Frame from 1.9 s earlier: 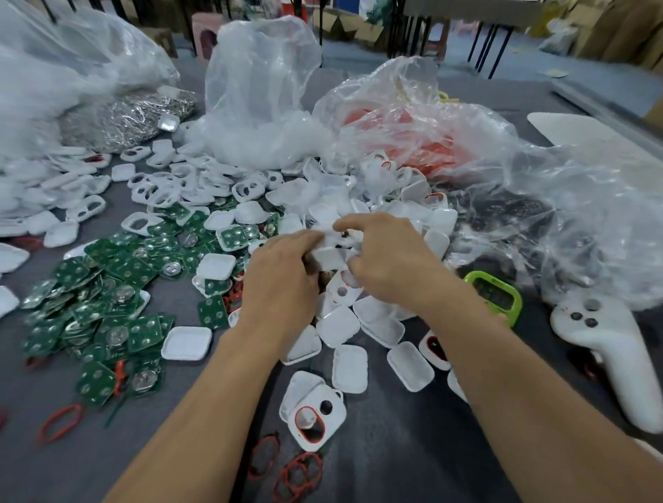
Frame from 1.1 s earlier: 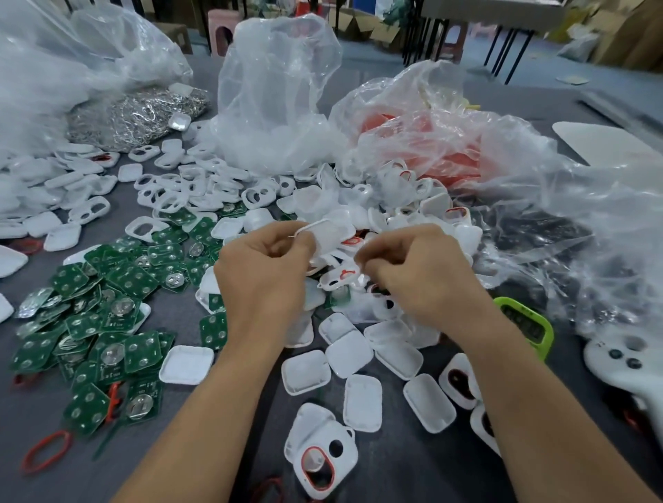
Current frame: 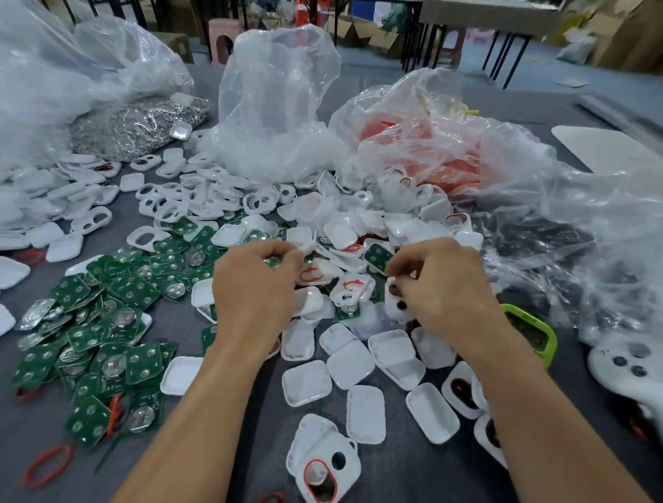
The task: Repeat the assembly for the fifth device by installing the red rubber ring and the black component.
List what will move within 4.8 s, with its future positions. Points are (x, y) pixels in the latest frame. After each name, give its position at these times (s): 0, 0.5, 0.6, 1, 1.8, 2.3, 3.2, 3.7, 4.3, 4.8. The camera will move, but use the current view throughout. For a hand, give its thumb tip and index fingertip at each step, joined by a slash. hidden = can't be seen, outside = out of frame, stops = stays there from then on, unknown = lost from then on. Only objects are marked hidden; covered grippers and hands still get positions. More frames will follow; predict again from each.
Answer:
white casing with oval and round openings: hidden (272, 282) (272, 282) (272, 282) (341, 262) (346, 253) (370, 299) (379, 292) (376, 272) (381, 288)
red rubber ring: hidden hidden hidden hidden hidden hidden (395, 280) (378, 300) (381, 275) (399, 276)
left hand: (299, 247)/(301, 256) (191, 277)/(197, 226) (204, 281)/(222, 250) (234, 257)/(250, 236) (360, 279)/(350, 224) (356, 252)/(338, 232) (368, 279)/(373, 274) (366, 263)/(377, 259) (372, 267)/(385, 273) (367, 265)/(383, 259)
right hand: (401, 276)/(385, 272) (366, 264)/(343, 245) (330, 262)/(307, 251) (301, 264)/(298, 274) (348, 253)/(349, 258) (404, 249)/(400, 249) (393, 284)/(406, 278) (369, 291)/(381, 288) (369, 296)/(375, 267) (394, 278)/(396, 259)

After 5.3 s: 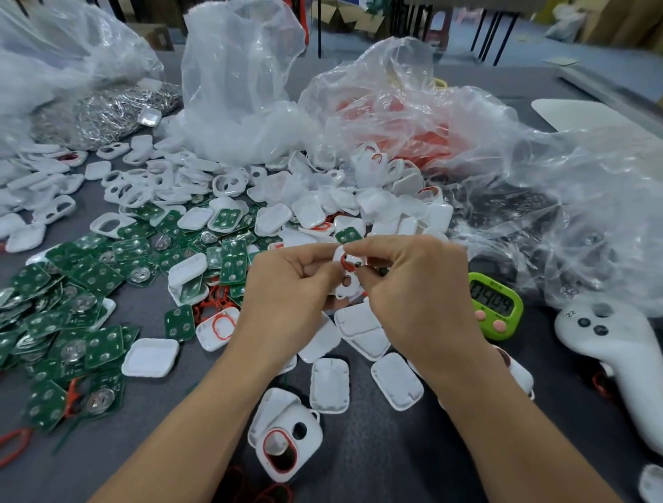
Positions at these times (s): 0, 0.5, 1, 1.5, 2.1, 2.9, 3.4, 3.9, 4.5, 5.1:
white casing with oval and round openings: (346, 274) (343, 276) (340, 271) (330, 292) (333, 294) (341, 281) (348, 275) (327, 252) (323, 256) (334, 261)
red rubber ring: (348, 264) (347, 265) (343, 263) (337, 277) (340, 277) (344, 261) (346, 255) hidden hidden (354, 251)
left hand: (338, 268)/(363, 255) (337, 268)/(351, 254) (338, 270)/(348, 250) (333, 291)/(347, 274) (331, 287)/(350, 275) (348, 274)/(352, 266) (342, 268)/(350, 261) (321, 251)/(320, 239) (320, 253)/(316, 233) (339, 269)/(335, 222)
right hand: (357, 261)/(340, 242) (354, 267)/(341, 246) (355, 260)/(340, 244) (340, 283)/(335, 258) (334, 288)/(337, 257) (350, 268)/(335, 245) (364, 244)/(342, 240) (371, 239)/(362, 242) (390, 285)/(386, 291) (372, 254)/(364, 262)

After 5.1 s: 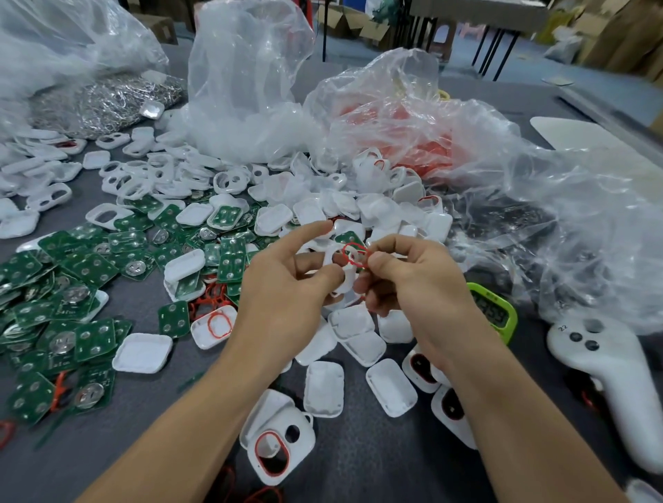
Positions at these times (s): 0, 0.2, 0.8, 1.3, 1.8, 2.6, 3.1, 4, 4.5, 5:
white casing with oval and round openings: (334, 264) (340, 268) (349, 277) (342, 277) (351, 307) (340, 298) (336, 286) (333, 253) (353, 289) (250, 260)
red rubber ring: (354, 255) (353, 263) (354, 271) (346, 273) (355, 293) (340, 284) (334, 273) hidden hidden (250, 251)
left hand: (339, 272)/(336, 225) (338, 269)/(344, 233) (360, 280)/(368, 243) (352, 280)/(361, 259) (353, 326)/(369, 282) (341, 310)/(357, 278) (342, 301)/(351, 264) (337, 265)/(336, 218) (351, 270)/(371, 259) (260, 252)/(265, 238)
right hand: (372, 259)/(364, 267) (366, 264)/(361, 278) (365, 259)/(366, 278) (356, 261)/(355, 280) (366, 306)/(360, 278) (350, 283)/(340, 259) (342, 273)/(334, 262) (337, 251)/(328, 257) (353, 273)/(354, 288) (412, 292)/(387, 285)

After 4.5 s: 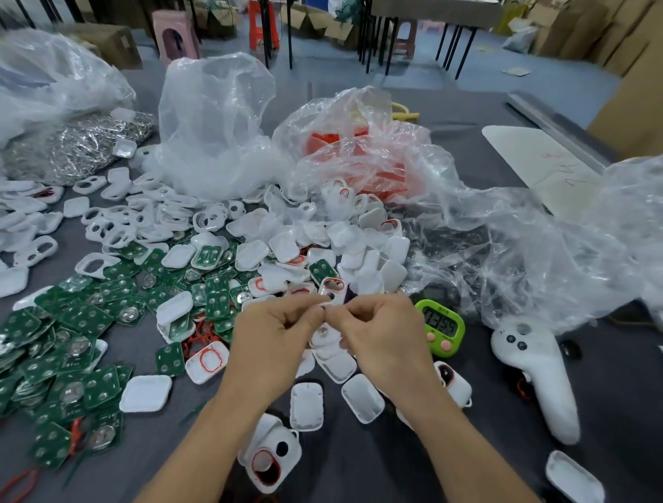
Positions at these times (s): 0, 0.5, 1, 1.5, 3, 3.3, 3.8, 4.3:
white casing with oval and round openings: (325, 319) (236, 304) (244, 335) (253, 350) (325, 363) stops
red rubber ring: hidden (235, 296) (240, 327) (254, 339) (320, 354) hidden hidden hidden
black oval component: hidden hidden hidden hidden (341, 367) (332, 354) (317, 357) (318, 356)
left hand: (323, 303)/(337, 296) (244, 297)/(247, 282) (248, 354)/(259, 311) (254, 357)/(260, 337) (320, 353)/(322, 348) (321, 366)/(334, 335) (322, 368)/(333, 342) (323, 369)/(336, 351)
right hand: (325, 305)/(326, 317) (378, 312)/(357, 307) (371, 303)/(360, 297) (359, 325)/(353, 325) (346, 367)/(348, 349) (343, 348)/(339, 340) (327, 348)/(321, 358) (326, 344)/(330, 353)

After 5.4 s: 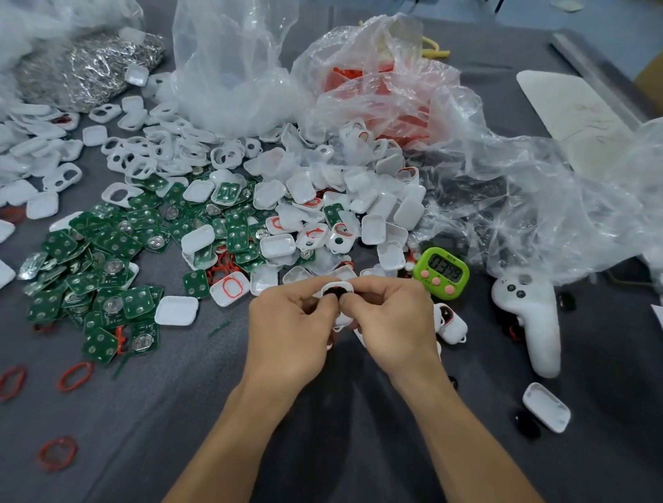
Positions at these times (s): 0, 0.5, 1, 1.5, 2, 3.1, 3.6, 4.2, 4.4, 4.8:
white casing with oval and round openings: (337, 302) (295, 271) (225, 288) (252, 293) (252, 298) (263, 302) (267, 302) (266, 303) stops
black oval component: (335, 294) (295, 261) (274, 271) (252, 281) (253, 286) (266, 291) (270, 291) (269, 293) stops
left hand: (329, 292)/(354, 276) (290, 266)/(304, 264) (234, 278)/(236, 277) (255, 280)/(262, 274) (255, 285)/(268, 281) (266, 291)/(279, 286) (270, 291)/(283, 286) (269, 294)/(284, 289) stops
right hand: (338, 298)/(328, 280) (378, 256)/(366, 249) (391, 267)/(372, 262) (376, 249)/(363, 245) (355, 251)/(355, 238) (395, 272)/(379, 273) (375, 268)/(364, 263) (364, 280)/(353, 275) (358, 281)/(355, 287) (363, 290)/(359, 289)

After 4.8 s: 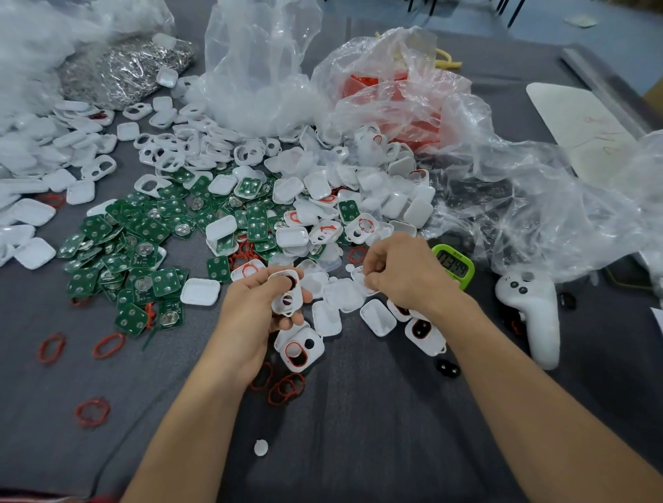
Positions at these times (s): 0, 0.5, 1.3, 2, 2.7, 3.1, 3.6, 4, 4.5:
white casing with oval and round openings: (286, 292) (288, 293) (331, 273) (334, 284) (335, 286) (334, 287) (343, 297) (349, 297) (346, 304)
red rubber ring: hidden hidden (324, 267) (327, 280) hidden hidden hidden hidden (345, 294)
black oval component: (289, 282) (291, 283) (324, 267) (327, 280) (333, 286) (332, 286) (337, 290) (347, 290) (345, 294)
small white round button: hidden (355, 274) (357, 275) (342, 294) hidden hidden hidden (351, 310) (349, 313)
left hand: (288, 283)/(303, 278) (290, 285)/(304, 279) (334, 285)/(342, 250) (341, 300)/(349, 264) (347, 312)/(350, 267) (351, 311)/(350, 267) (346, 308)/(345, 283) (349, 304)/(355, 279) (350, 323)/(361, 295)
right hand: (373, 281)/(369, 280) (354, 268)/(356, 272) (362, 278)/(359, 289) (364, 282)/(358, 288) (340, 291)/(339, 273) (348, 290)/(340, 293) (350, 295)/(349, 303) (350, 300)/(369, 294) (352, 283)/(343, 284)

